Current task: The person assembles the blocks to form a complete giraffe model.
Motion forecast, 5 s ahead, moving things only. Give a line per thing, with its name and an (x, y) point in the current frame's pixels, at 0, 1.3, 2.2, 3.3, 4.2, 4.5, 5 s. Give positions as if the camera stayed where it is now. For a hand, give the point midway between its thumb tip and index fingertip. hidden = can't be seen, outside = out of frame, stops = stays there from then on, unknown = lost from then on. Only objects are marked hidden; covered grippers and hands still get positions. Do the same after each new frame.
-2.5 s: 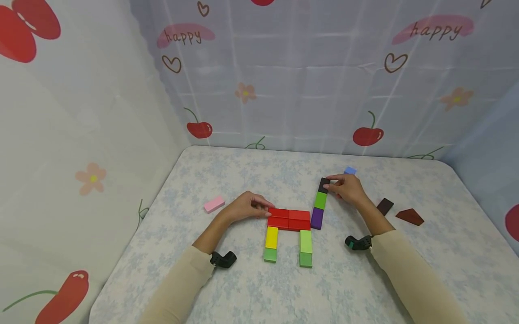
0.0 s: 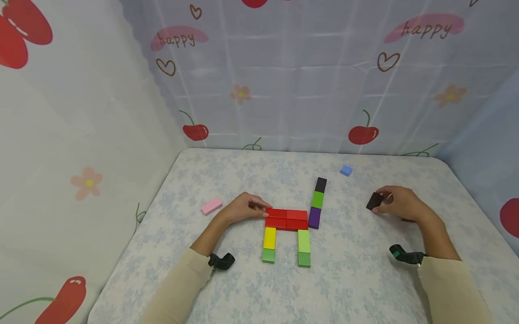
dark brown rectangular block: (375, 201) (341, 177) (327, 170) stops
right hand: (377, 202) (345, 179) (330, 172) (327, 170) (343, 157) (350, 166) (347, 170)

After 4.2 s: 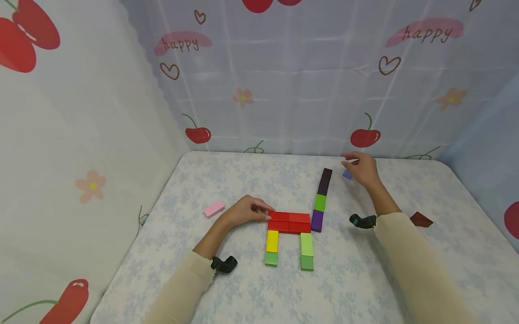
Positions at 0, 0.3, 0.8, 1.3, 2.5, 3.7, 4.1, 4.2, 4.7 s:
small light blue block: (347, 175) (347, 175) (345, 172) (339, 168) (330, 166) stops
right hand: (345, 160) (352, 169) (349, 173) (344, 168) (337, 164) (334, 165) (334, 165) (336, 164) (358, 162)

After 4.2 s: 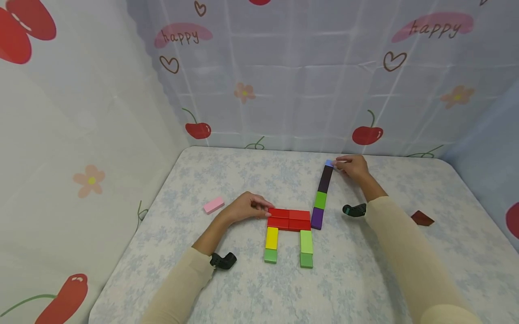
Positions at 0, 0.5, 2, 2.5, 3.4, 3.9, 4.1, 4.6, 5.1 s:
reddish-brown kite-shaped block: (422, 218) hidden (421, 219) (417, 215) (367, 174) (347, 168) (345, 166) stops
right hand: (337, 161) (361, 160) (421, 219) (417, 216) (370, 177) (351, 170) (350, 169) stops

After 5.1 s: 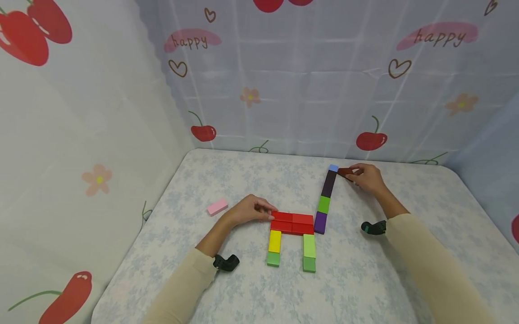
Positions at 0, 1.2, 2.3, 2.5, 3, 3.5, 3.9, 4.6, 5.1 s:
left hand: (277, 215) (277, 216) (277, 216) (277, 215) (277, 215) (270, 205) (249, 195) (222, 205) (226, 207)
right hand: (351, 173) (360, 176) (326, 227) stops

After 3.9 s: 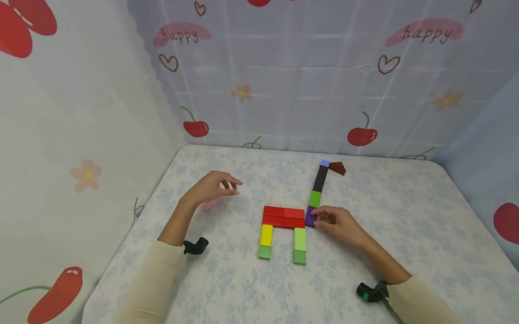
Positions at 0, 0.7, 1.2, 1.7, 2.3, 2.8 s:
pink rectangular block: (210, 204) (211, 201) (216, 202) (239, 206) (253, 211) (254, 211)
left hand: (241, 190) (215, 201) (218, 202) (243, 206) (257, 212) (259, 212)

